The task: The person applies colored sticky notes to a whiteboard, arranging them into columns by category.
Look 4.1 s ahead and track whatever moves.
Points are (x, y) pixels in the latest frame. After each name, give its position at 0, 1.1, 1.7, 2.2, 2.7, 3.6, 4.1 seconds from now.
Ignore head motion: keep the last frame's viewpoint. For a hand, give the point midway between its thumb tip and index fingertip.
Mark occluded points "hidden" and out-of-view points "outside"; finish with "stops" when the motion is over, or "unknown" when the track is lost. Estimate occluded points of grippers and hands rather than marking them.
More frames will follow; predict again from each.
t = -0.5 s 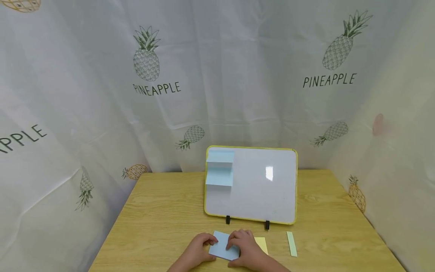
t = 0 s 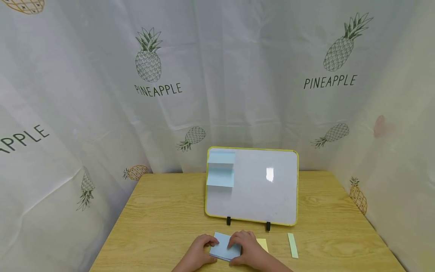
blue sticky note: (224, 246) (224, 241) (226, 234) (226, 230) (225, 229) stops
left hand: (219, 257) (218, 252) (216, 249) (216, 245) (220, 254) stops
right hand: (229, 261) (235, 242) (237, 235) (236, 231) (236, 228) (237, 225) (237, 223)

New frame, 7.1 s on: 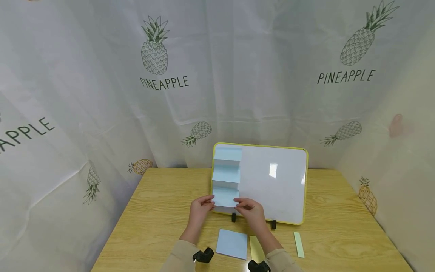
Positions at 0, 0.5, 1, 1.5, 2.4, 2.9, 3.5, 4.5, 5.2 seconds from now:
left hand: (214, 203) (215, 203) (215, 204) (215, 204) (214, 203) (205, 204) (202, 207) (223, 215) (253, 247)
right hand: (237, 210) (237, 211) (235, 210) (236, 204) (228, 203) (222, 200) (218, 198) (233, 214) (258, 246)

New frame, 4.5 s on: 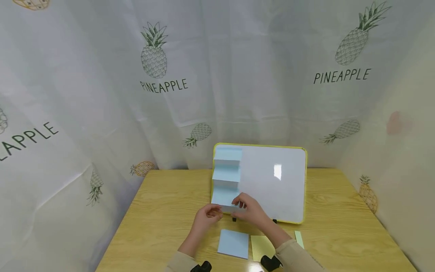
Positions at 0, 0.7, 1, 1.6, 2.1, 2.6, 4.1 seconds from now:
yellow sticky note: (262, 247) (262, 247) (262, 247) (263, 250) (262, 248) (261, 244) (265, 232)
left hand: (223, 215) (253, 246) (255, 250) stops
right hand: (233, 213) (259, 245) (265, 257) (266, 260) (267, 254) (265, 247) (267, 232)

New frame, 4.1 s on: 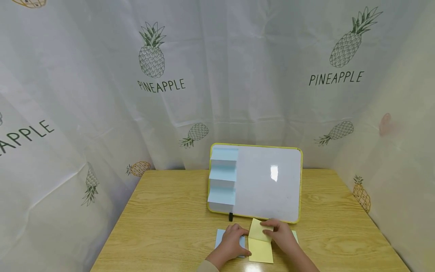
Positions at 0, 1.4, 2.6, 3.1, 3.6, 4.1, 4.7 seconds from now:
yellow sticky note: (261, 230) (263, 223) (263, 196) (258, 176) (258, 164) (254, 162) (253, 161)
left hand: (253, 249) (253, 249) (251, 195) (253, 176) (254, 163) (249, 162) (248, 161)
right hand: (263, 232) (270, 222) (273, 195) (269, 183) (267, 170) (262, 168) (261, 166)

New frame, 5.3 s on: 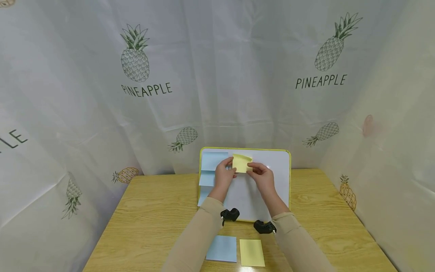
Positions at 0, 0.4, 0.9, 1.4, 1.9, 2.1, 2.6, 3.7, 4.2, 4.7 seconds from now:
left hand: (237, 164) (237, 164) (236, 164) (236, 164) (234, 168) (232, 171) (227, 180) (234, 204) (238, 224) (241, 244)
right hand: (249, 169) (247, 170) (251, 164) (251, 161) (246, 161) (243, 161) (238, 160) (243, 195) (250, 223) (252, 247)

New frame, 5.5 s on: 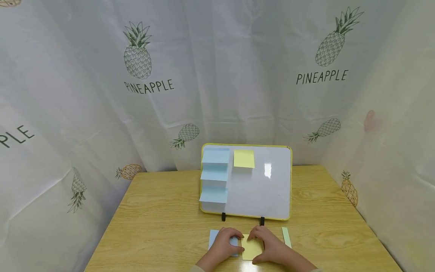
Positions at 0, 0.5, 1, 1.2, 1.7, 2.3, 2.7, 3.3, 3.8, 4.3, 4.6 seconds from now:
yellow sticky note: (252, 247) (252, 246) (252, 243) (253, 243) (253, 237) (253, 232) (254, 230) (255, 227) (255, 225) (255, 224) (255, 222)
right hand: (251, 256) (253, 252) (255, 246) (258, 247) (263, 240) (262, 233) (262, 231) (264, 227) (263, 225) (264, 223) (264, 221)

